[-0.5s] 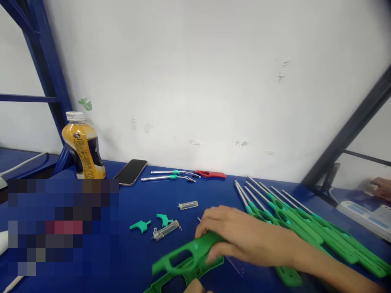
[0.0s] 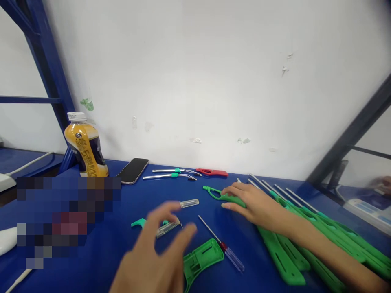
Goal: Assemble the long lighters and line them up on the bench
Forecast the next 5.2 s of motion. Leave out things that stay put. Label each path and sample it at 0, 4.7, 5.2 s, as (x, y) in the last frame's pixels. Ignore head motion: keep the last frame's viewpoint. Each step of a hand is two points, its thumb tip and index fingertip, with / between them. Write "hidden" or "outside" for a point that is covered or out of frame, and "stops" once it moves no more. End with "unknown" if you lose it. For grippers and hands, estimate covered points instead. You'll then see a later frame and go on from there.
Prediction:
green lighter base shell: (197, 262) (203, 278) (202, 278)
right hand: (223, 206)/(221, 197) (217, 284)/(210, 279) (217, 282)/(212, 277)

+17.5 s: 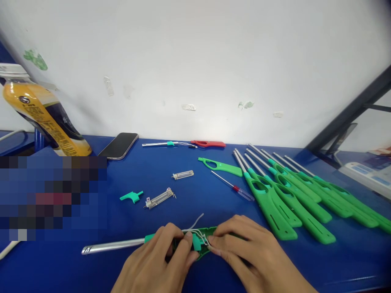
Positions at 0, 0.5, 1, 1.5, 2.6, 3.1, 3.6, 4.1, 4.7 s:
right hand: (217, 243)/(208, 252) (219, 246)/(211, 249) (215, 226)/(188, 216) (220, 227)/(194, 230) (223, 227)/(198, 234) (222, 226)/(199, 234) (218, 227)/(199, 234) (223, 232)/(196, 234) (227, 230)/(199, 232)

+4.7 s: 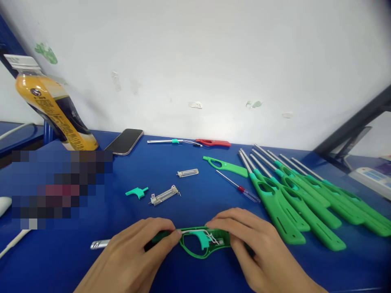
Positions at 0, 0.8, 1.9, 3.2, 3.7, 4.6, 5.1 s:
green lighter base shell: (207, 242) (209, 238) (213, 235) stops
clear gas tank with valve: (164, 195) (164, 195) (163, 197) (239, 199) (229, 202) (237, 195) (233, 198)
left hand: (161, 241)/(183, 234) (164, 243)/(185, 233) (131, 199)/(142, 190) (203, 182)/(200, 201) (216, 185)/(211, 191) (231, 184)/(223, 190) (225, 193)/(217, 180)
right hand: (233, 230)/(205, 231) (239, 209)/(217, 204) (164, 205)/(164, 192) (233, 200)/(226, 202) (223, 205)/(215, 206) (227, 196)/(223, 198) (228, 198)/(221, 195)

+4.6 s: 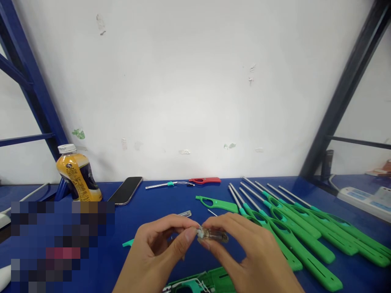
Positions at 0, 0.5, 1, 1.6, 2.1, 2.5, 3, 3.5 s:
clear gas tank with valve: (212, 234) (210, 237) (209, 247) (228, 252) (227, 262) (224, 268) stops
left hand: (199, 225)/(200, 231) (196, 233)/(195, 222) (200, 238)/(178, 274) (199, 261)/(206, 268) (194, 263)/(205, 271) (194, 269)/(204, 271) (194, 270)/(206, 271) (194, 273)/(205, 273)
right hand: (207, 236)/(202, 239) (209, 238)/(200, 236) (210, 232)/(204, 249) (223, 253)/(211, 247) (224, 258)/(212, 259) (221, 264)/(209, 268) (221, 269)/(207, 270) (222, 269)/(208, 268)

